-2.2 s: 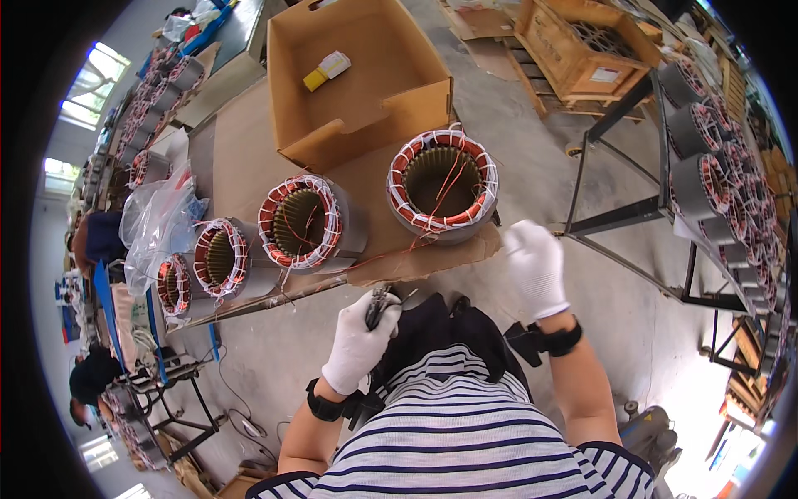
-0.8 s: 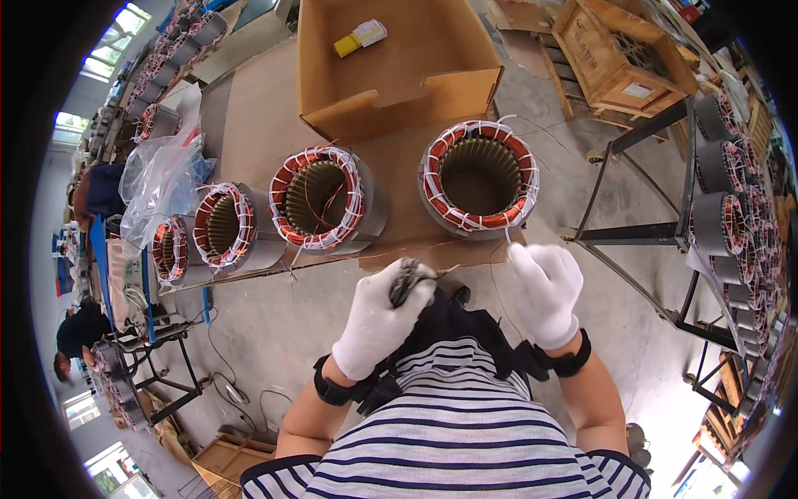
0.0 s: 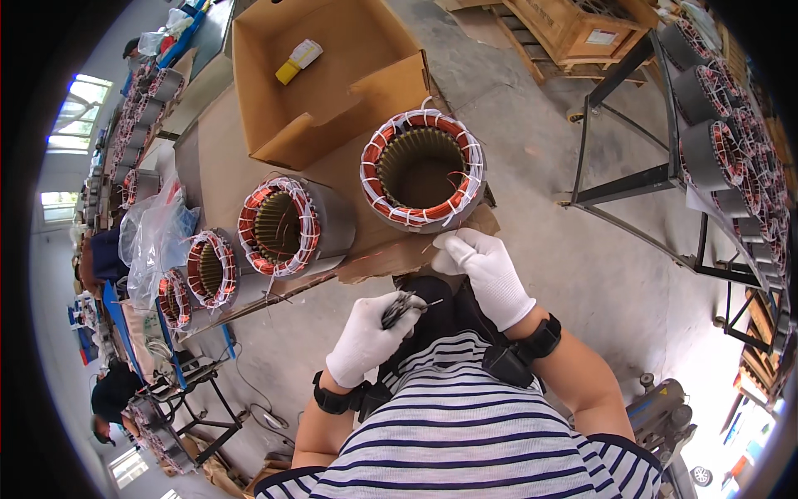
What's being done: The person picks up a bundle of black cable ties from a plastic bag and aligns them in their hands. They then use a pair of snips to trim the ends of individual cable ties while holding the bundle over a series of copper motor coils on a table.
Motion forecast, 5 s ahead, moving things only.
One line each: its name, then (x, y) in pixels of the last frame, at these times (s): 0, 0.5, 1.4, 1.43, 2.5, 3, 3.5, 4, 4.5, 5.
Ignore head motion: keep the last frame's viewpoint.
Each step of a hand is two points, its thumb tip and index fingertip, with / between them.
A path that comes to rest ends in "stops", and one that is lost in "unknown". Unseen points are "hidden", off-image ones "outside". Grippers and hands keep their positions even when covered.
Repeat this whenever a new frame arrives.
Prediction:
bundle of black cable ties: (397, 311) (352, 295) (438, 246) (439, 246) (440, 243) (447, 241) (449, 236) (446, 242) (440, 238) (347, 281)
left hand: (411, 312)/(419, 309) (363, 288)/(367, 286) (452, 255)/(465, 247) (451, 255)/(463, 246) (448, 248)/(454, 236) (453, 247)/(456, 237) (453, 243)/(456, 233) (452, 248)/(457, 237) (445, 243)/(451, 230) (374, 275)/(382, 267)
right hand: (447, 243)/(434, 249) (564, 276)/(572, 279) (487, 267)/(479, 244) (486, 265)/(481, 240) (472, 244)/(473, 247) (474, 239)/(483, 250) (480, 238)/(484, 250) (479, 242)/(477, 239) (478, 244)/(481, 235) (450, 298)/(459, 264)

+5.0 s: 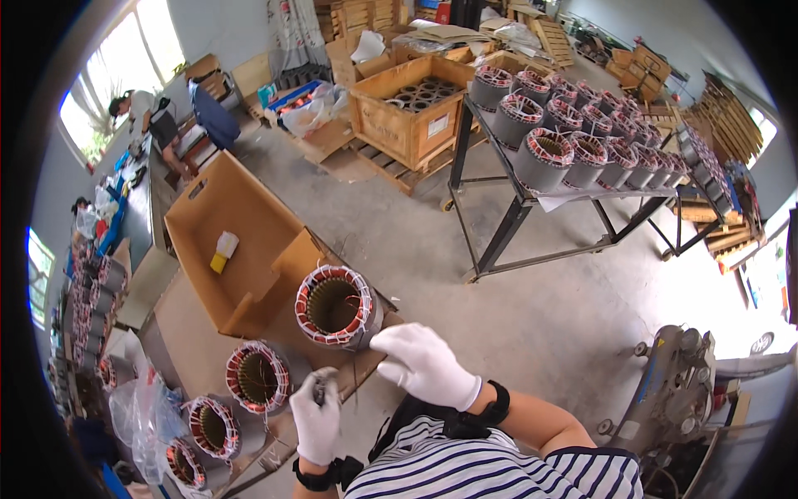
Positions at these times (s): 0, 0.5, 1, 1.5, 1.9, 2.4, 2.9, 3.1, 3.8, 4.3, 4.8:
bundle of black cable ties: (319, 392) (437, 350) (539, 256) (501, 187) (495, 173) (540, 165) (548, 178) (552, 186) (552, 175) stops
left hand: (334, 381)/(338, 375) (458, 354)/(452, 361) (550, 259)/(552, 264) (514, 191)/(513, 196) (507, 178)/(506, 182) (549, 169)/(551, 173) (552, 180)/(554, 179) (548, 181)/(555, 179) (557, 177)/(558, 180) stops
right hand: (384, 370)/(376, 345) (457, 340)/(456, 338) (559, 252)/(557, 255) (566, 186)/(567, 182) (585, 194)/(583, 190) (562, 186)/(565, 173) (562, 184)/(565, 178) (563, 180)/(561, 186) (566, 181)/(567, 181) stops

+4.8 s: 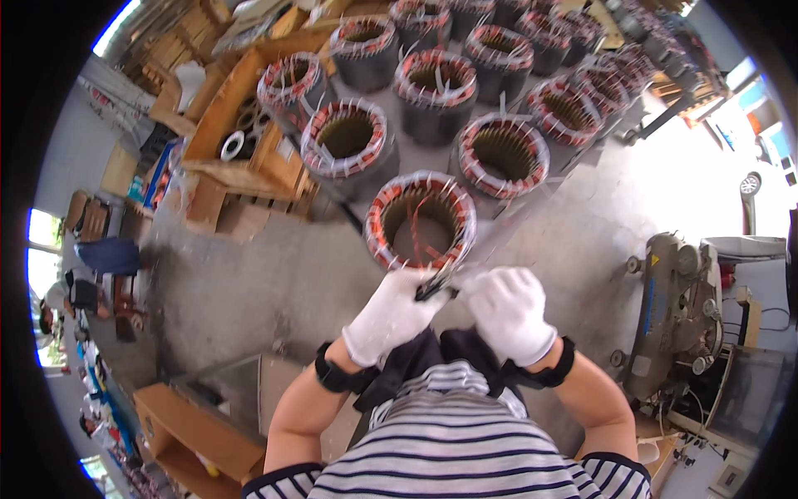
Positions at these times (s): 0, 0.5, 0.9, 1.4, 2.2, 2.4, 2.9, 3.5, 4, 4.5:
bundle of black cable ties: (434, 284) (437, 293) (457, 343) (522, 292) (535, 225) (540, 231) (540, 227) (536, 222) (532, 207) (534, 215)
left hand: (446, 294)/(452, 294) (448, 299)/(454, 294) (454, 339)/(462, 318) (539, 292)/(536, 289) (541, 226)/(535, 219) (545, 232)/(541, 219) (540, 227)/(540, 211) (543, 223)/(538, 217) (547, 213)/(541, 216) (542, 219)/(537, 214)
right hand: (476, 307)/(469, 294) (472, 304)/(468, 288) (492, 332)/(493, 306) (555, 265)/(551, 261) (556, 219)/(553, 196) (557, 224)/(552, 206) (557, 213)/(554, 216) (560, 210)/(560, 207) (559, 210)/(557, 207) (559, 219)/(556, 206)

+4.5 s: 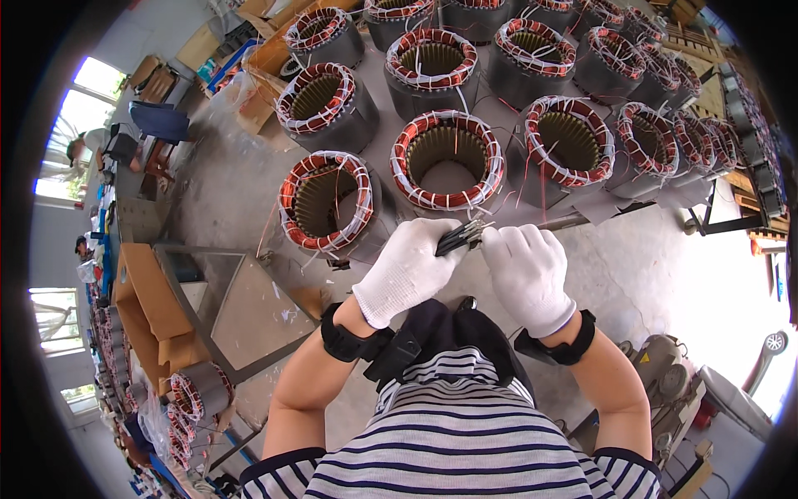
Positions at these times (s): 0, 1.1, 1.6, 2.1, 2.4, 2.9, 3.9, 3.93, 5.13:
bundle of black cable ties: (456, 237) (488, 303) (477, 328) (573, 213) (579, 213) (583, 205) (582, 188) (582, 195) (577, 197)
left hand: (461, 246)/(464, 238) (503, 311)/(501, 305) (494, 329)/(492, 324) (581, 217)/(581, 209) (586, 217)/(590, 206) (589, 208)/(590, 202) (594, 201)/(595, 208) (593, 202)/(594, 208) (583, 200)/(581, 197)
right hand: (488, 255)/(491, 240) (518, 310)/(517, 302) (596, 207)/(600, 190) (608, 238)/(615, 214) (604, 216)/(610, 202) (598, 216)/(593, 222) (607, 211)/(609, 216) (605, 212)/(604, 227) (700, 161)/(691, 157)

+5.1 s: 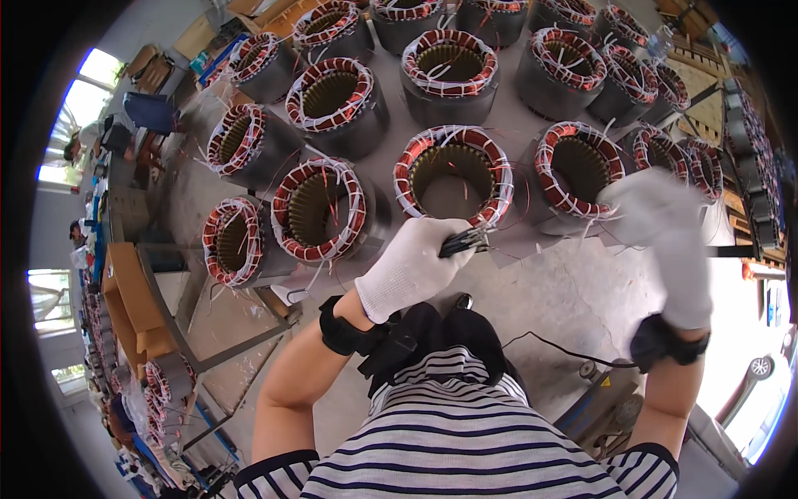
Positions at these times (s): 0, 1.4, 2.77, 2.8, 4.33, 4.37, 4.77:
bundle of black cable ties: (460, 242) (445, 335) (392, 365) (402, 368) (577, 253) stops
left hand: (465, 246)/(468, 241) (462, 333)/(474, 321) (427, 356)/(434, 347) (424, 367)/(433, 357) (574, 256)/(583, 242) (577, 255)/(583, 243) (581, 252)/(580, 246)
right hand: (626, 209)/(615, 201) (508, 339)/(512, 313) (566, 304)/(559, 296) (577, 289)/(572, 281) (596, 252)/(587, 261) (598, 256)/(589, 268) (604, 247)/(600, 274)

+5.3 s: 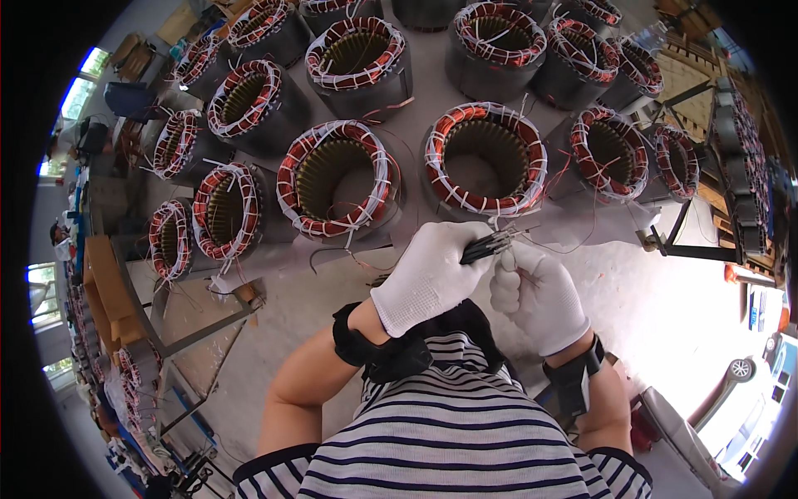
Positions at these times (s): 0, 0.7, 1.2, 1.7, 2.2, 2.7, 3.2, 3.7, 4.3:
bundle of black cable ties: (483, 247) (471, 254) (481, 250) (474, 337) (529, 312) (506, 344) (605, 240) (603, 249) (604, 233)
left hand: (487, 253)/(488, 247) (482, 256)/(487, 247) (480, 249)/(489, 242) (475, 345)/(482, 331) (545, 328)/(537, 318) (521, 349)/(517, 346) (613, 244)/(612, 239) (599, 244)/(612, 223) (607, 232)/(613, 220)
right hand: (513, 251)/(511, 272) (504, 277)/(489, 294) (507, 259)/(505, 250) (493, 343)/(495, 320) (552, 319)/(546, 311) (618, 208)/(615, 196) (619, 250)/(630, 230) (614, 234)/(617, 237) (622, 240)/(614, 243)

